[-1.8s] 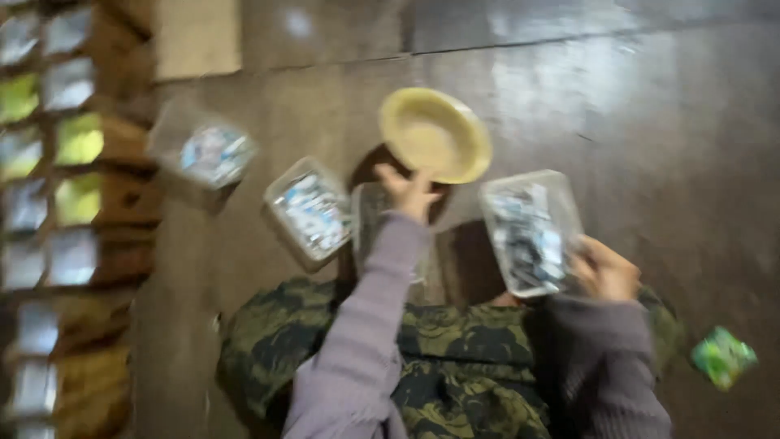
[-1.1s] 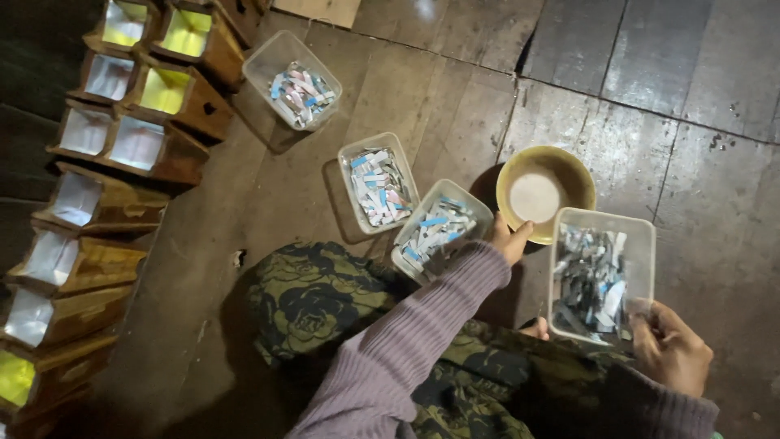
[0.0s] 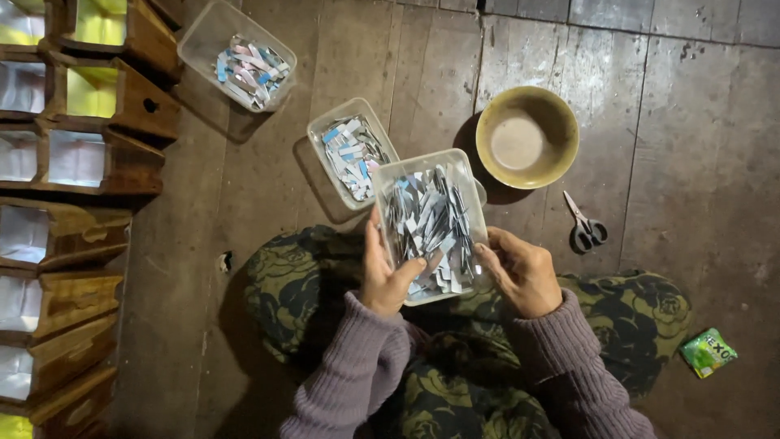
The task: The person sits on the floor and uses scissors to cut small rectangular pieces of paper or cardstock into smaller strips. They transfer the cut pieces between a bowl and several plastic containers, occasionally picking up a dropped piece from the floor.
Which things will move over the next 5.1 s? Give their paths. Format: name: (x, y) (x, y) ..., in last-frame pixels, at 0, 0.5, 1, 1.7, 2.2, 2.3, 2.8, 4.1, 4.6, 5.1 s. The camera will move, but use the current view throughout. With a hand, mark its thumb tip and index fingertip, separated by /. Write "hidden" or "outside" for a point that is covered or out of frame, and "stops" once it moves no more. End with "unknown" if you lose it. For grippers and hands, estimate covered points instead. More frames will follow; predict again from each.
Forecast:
clear plastic container of paper strips: (431, 227) (405, 231) (402, 227) (386, 225) (363, 221) (305, 218) (184, 252) (175, 255) stops
deep clear plastic container of paper strips: (238, 57) (238, 57) (238, 57) (238, 57) (238, 57) (238, 57) (238, 57) (257, 61) (259, 60) (253, 37)
pale blue paper strip: hidden hidden (410, 223) (400, 222) (349, 243) hidden hidden hidden hidden hidden
left hand: (423, 262)/(374, 209) (409, 268)/(348, 222) (408, 265)/(344, 218) (402, 261)/(326, 219) (351, 243)/(302, 219) (267, 234)/(239, 228) (150, 272)/(138, 260) (244, 109)/(223, 84) (289, 78)/(252, 51) (278, 46)/(260, 28)
right hand: (478, 249)/(476, 233) (439, 247)/(458, 232) (435, 232)/(438, 235) (421, 221)/(421, 232) (389, 244)/(383, 215) (402, 234)/(395, 204) (475, 209)/(477, 196) unknown

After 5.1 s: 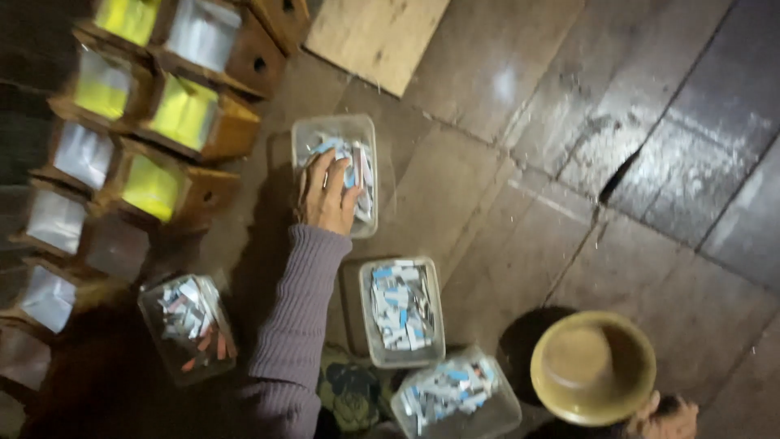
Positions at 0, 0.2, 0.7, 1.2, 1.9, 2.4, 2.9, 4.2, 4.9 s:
clear plastic container of paper strips: (402, 311) (402, 311) (402, 311) (402, 311) (402, 311) (402, 311) (400, 300) (413, 336) (410, 358)
clear plastic container of paper strips: (456, 395) (456, 395) (456, 395) (453, 426) outside stops
black-handled scissors: hidden hidden outside (606, 430) outside (610, 427) (633, 436) outside outside
left hand: (359, 187)/(347, 165) (377, 216)/(366, 205) (372, 308)/(370, 291) (399, 434)/(396, 404) (404, 408)/(390, 378) (379, 374)/(352, 344) (379, 343)/(361, 317) (368, 365)/(377, 341) (406, 377)/(409, 348)
right hand: (652, 393)/(663, 401) (661, 403)/(676, 399) outside outside outside (599, 416)/(619, 428) (625, 434)/(649, 438) outside outside

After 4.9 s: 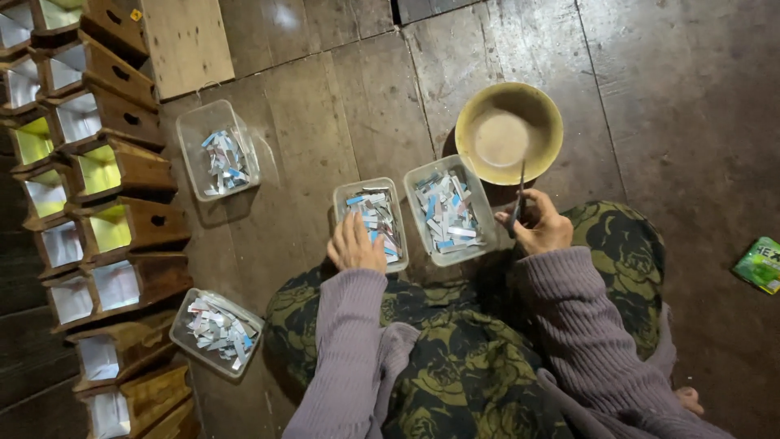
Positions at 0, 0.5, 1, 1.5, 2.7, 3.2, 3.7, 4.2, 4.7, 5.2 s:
clear plastic container of paper strips: (370, 224) (371, 226) (371, 230) (411, 226) (418, 230) stops
clear plastic container of paper strips: (450, 210) (450, 210) (451, 206) (481, 218) (343, 230) stops
black-handled scissors: (519, 204) (514, 209) (496, 217) (548, 225) (469, 249) (484, 252) (476, 253) (447, 289) (444, 291) (453, 292)
left hand: (378, 239)/(361, 215) (375, 233)/(369, 225) (348, 241)/(339, 226) (385, 239)/(376, 228) (321, 254)/(303, 230) (418, 233)/(423, 228) (417, 237)/(419, 232) (425, 272)/(422, 261) (428, 273)/(426, 268) (433, 278)/(432, 276)
right hand: (501, 213)/(522, 192) (502, 221)/(515, 200) (488, 228)/(498, 209) (538, 239)/(551, 219) (465, 261)/(469, 242) (486, 265)/(487, 237) (477, 270)/(479, 240) (445, 311)/(445, 270) (443, 308)/(441, 268) (450, 310)/(450, 275)

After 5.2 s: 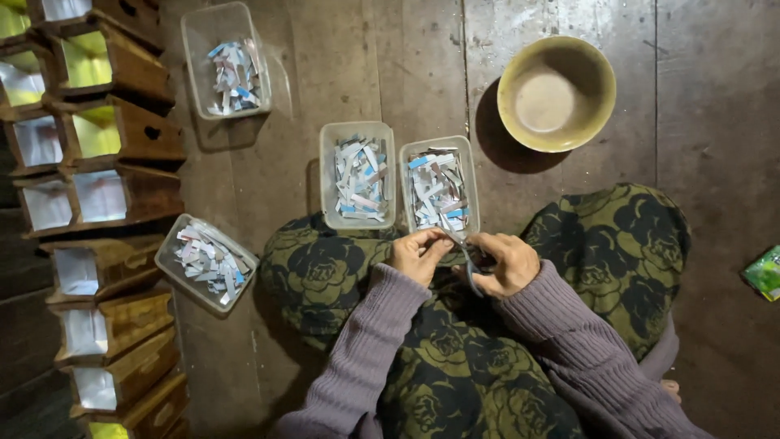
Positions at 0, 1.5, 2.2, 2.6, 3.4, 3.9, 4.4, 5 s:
black-handled scissors: (468, 259) (466, 247) (468, 234) (463, 244) (461, 243) (471, 236) (464, 248) (465, 247)
small paper piece: (451, 237) (439, 220) (434, 212) (442, 223) (441, 222) (446, 221) (442, 229) (442, 228)
left hand: (452, 241)/(451, 238) (441, 230)/(426, 208) (428, 219)/(420, 209) (440, 231)/(425, 206) (442, 233)/(427, 212) (440, 227)/(434, 216) (436, 231)/(425, 215) (438, 232)/(425, 218)
right hand: (462, 276)/(467, 241) (463, 269)/(466, 235) (454, 246)/(462, 225) (462, 259)/(463, 226) (463, 259)/(463, 229) (463, 250)/(470, 223) (468, 259)/(467, 232) (470, 256)/(469, 233)

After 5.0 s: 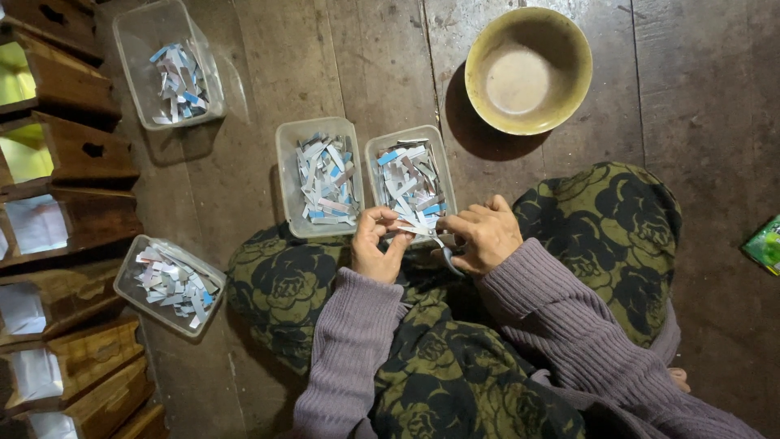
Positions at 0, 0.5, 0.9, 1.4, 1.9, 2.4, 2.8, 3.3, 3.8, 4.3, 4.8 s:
black-handled scissors: (442, 245) (453, 206) (455, 209) (447, 232) (446, 236) (444, 235) (444, 235) (452, 224) (442, 236) stops
left hand: (409, 231)/(394, 217) (353, 187)/(355, 180) (408, 194)/(411, 192) (422, 218)/(419, 201) (428, 220)/(425, 207) (426, 218)/(423, 209) (427, 218)/(422, 209) (418, 216)/(411, 192) (418, 216)/(406, 197) (429, 218)/(415, 203) (431, 218)/(420, 205)
right hand: (449, 254)/(446, 229) (450, 229)/(463, 205) (450, 233)/(462, 204) (443, 248)/(446, 216) (443, 252)/(444, 215) (439, 249)/(444, 215) (443, 250)/(444, 218) (439, 239)/(449, 209) (429, 250)/(440, 218) (430, 247)/(441, 219) (442, 249)/(441, 216)

